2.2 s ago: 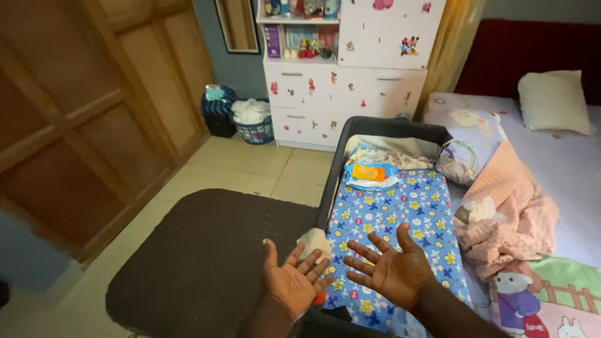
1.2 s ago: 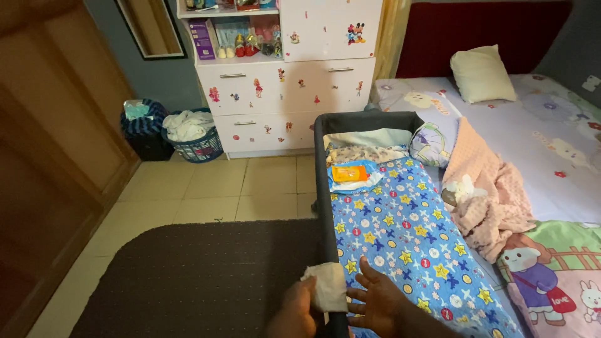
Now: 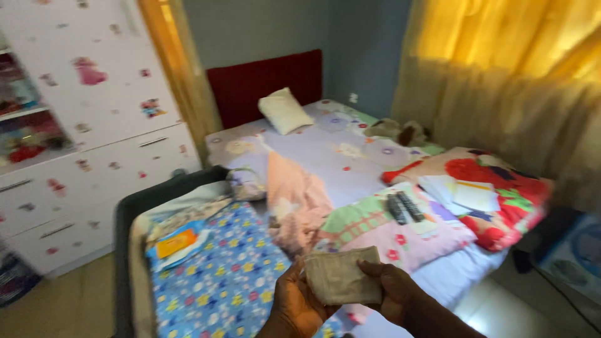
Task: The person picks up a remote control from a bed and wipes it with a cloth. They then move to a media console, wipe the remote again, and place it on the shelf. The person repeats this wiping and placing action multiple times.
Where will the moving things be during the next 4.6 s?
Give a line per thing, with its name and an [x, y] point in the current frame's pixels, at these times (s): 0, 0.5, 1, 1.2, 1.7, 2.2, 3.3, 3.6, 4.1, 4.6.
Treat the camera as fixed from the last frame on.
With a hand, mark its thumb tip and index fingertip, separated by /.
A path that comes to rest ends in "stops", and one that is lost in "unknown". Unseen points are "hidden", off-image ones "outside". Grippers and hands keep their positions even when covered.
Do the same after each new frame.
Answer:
beige cloth: [342, 276] [452, 261] [564, 266] [589, 254] [559, 224] [530, 200] [465, 185] [447, 186] [423, 194] [421, 191]
left hand: [300, 258]/[327, 256] [400, 232]/[433, 244] [505, 207]/[553, 233] [520, 194]/[569, 220] [497, 172]/[533, 195] [471, 165]/[493, 181] [412, 158]/[422, 176] [399, 165]/[406, 182] [393, 171]/[396, 188] [398, 180]/[407, 193]
right hand: [363, 260]/[353, 265] [487, 246]/[466, 252] outside/[600, 260] outside outside/[588, 218] [567, 187]/[548, 188] [479, 170]/[466, 177] [456, 173]/[446, 180] [427, 184]/[422, 193] [423, 182]/[414, 191]

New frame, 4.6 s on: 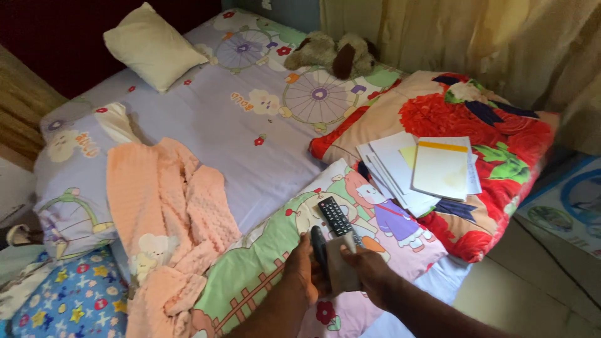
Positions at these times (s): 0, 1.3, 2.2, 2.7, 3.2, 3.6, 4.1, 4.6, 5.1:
beige cloth: [341, 265] [493, 236] outside outside outside outside outside outside outside
rounded black remote control: [319, 252] [421, 243] outside outside outside outside outside outside outside
left hand: [299, 232]/[322, 247] [416, 208]/[467, 227] outside outside outside outside outside outside outside
right hand: [344, 247]/[329, 261] [517, 230]/[484, 224] outside outside outside outside outside outside outside

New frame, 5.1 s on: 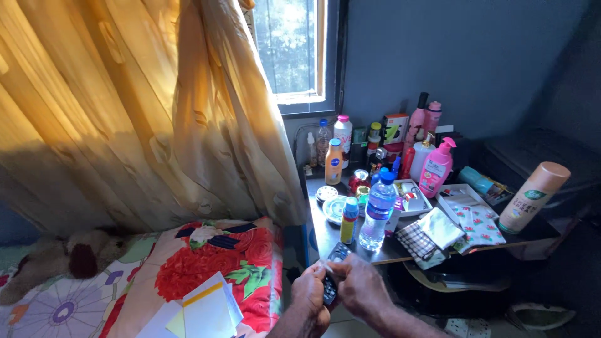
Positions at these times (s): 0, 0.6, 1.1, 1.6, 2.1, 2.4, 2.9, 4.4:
beige cloth: [328, 269] [359, 255] [359, 257] [347, 281] [338, 267] [339, 260] [343, 268] [427, 282]
rounded black remote control: [332, 274] [352, 266] [352, 272] [324, 270] [318, 263] [320, 266] [328, 267] [406, 299]
left hand: [320, 266]/[326, 261] [342, 251]/[356, 270] [346, 253]/[348, 269] [330, 255]/[331, 264] [310, 260]/[333, 260] [304, 253]/[343, 258] [309, 254]/[346, 266] [389, 263]/[415, 279]
right hand: [332, 272]/[327, 266] [362, 260]/[352, 267] [358, 263]/[349, 270] [346, 289]/[338, 295] [325, 298]/[318, 276] [334, 293]/[325, 285] [337, 300]/[330, 292] [428, 294]/[415, 290]

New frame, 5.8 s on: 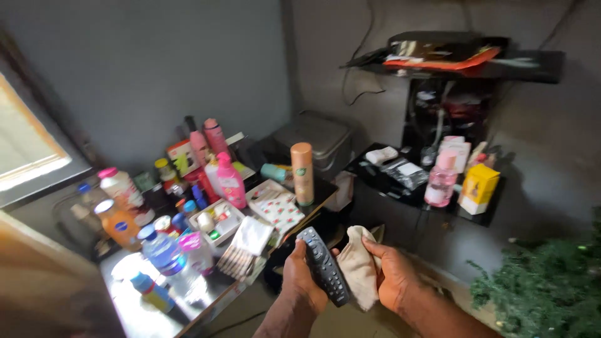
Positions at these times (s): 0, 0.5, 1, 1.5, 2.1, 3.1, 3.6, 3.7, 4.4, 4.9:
beige cloth: [359, 268] [312, 293] [365, 271] [456, 195] [528, 152] [596, 73] [559, 81] [565, 81] [561, 59] [559, 63]
rounded black remote control: [324, 267] [277, 289] [334, 246] [411, 188] [471, 148] [539, 79] [532, 71] [532, 72] [529, 66] [532, 67]
left hand: [298, 241]/[322, 242] [257, 264]/[277, 267] [319, 221]/[338, 228] [395, 160]/[416, 172] [458, 113]/[484, 121] [534, 40]/[553, 57] [533, 32]/[526, 45] [532, 36]/[515, 54] [530, 34]/[525, 46] [520, 28]/[516, 50]
right hand: [365, 241]/[352, 238] [320, 269]/[308, 271] [379, 247]/[361, 243] [483, 188]/[476, 187] [567, 146]/[557, 140] [600, 69]/outside [561, 74]/[593, 56] [551, 94]/[556, 93] [549, 77]/[543, 70] [553, 81]/[546, 71]

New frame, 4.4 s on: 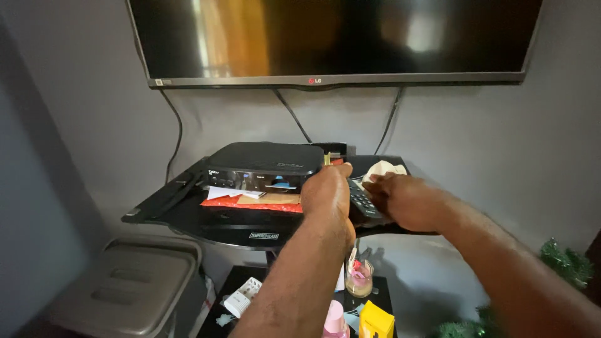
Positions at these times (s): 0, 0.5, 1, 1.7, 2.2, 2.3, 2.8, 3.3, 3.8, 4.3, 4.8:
beige cloth: [380, 176] [376, 175] [354, 169] [378, 193] [388, 196] [391, 205] [357, 254] [289, 280] [232, 268] [202, 267] [264, 267]
rounded black remote control: [362, 202] [365, 203] [345, 197] [348, 196] [354, 201] [354, 199] [336, 193] [255, 204] [162, 231] [139, 240] [207, 215]
left hand: [349, 164]/[345, 171] [336, 157]/[337, 175] [317, 154]/[330, 165] [317, 149]/[340, 166] [307, 159]/[352, 171] [307, 159]/[349, 172] [283, 152]/[341, 166] [170, 188]/[250, 179] [57, 235]/[158, 205] [29, 242]/[124, 223] [125, 192]/[198, 186]
right hand: [379, 200]/[367, 186] [380, 198]/[367, 182] [358, 177]/[348, 168] [385, 202]/[366, 191] [399, 210]/[384, 201] [400, 221]/[384, 209] [372, 251]/[368, 249] [301, 270]/[309, 276] [235, 263]/[223, 243] [204, 257]/[197, 242] [275, 262]/[276, 255]

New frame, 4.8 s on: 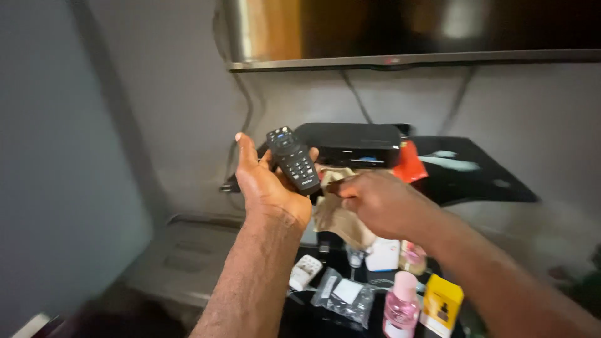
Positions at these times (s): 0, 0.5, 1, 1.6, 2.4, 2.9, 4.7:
beige cloth: [336, 211] [473, 227] [448, 184] [448, 186] [466, 209] [463, 203] [491, 197]
rounded black remote control: [294, 161] [410, 186] [421, 174] [428, 175] [439, 180] [428, 173] [531, 151]
left hand: [235, 137]/[285, 138] [348, 146]/[407, 158] [364, 133]/[416, 148] [375, 134]/[424, 147] [386, 135]/[435, 148] [372, 139]/[423, 152] [454, 160]/[455, 152]
right hand: [347, 207]/[346, 203] [475, 217]/[471, 198] [461, 191]/[438, 182] [460, 194]/[454, 186] [471, 196]/[452, 192] [470, 166]/[458, 163] [531, 148]/[513, 161]

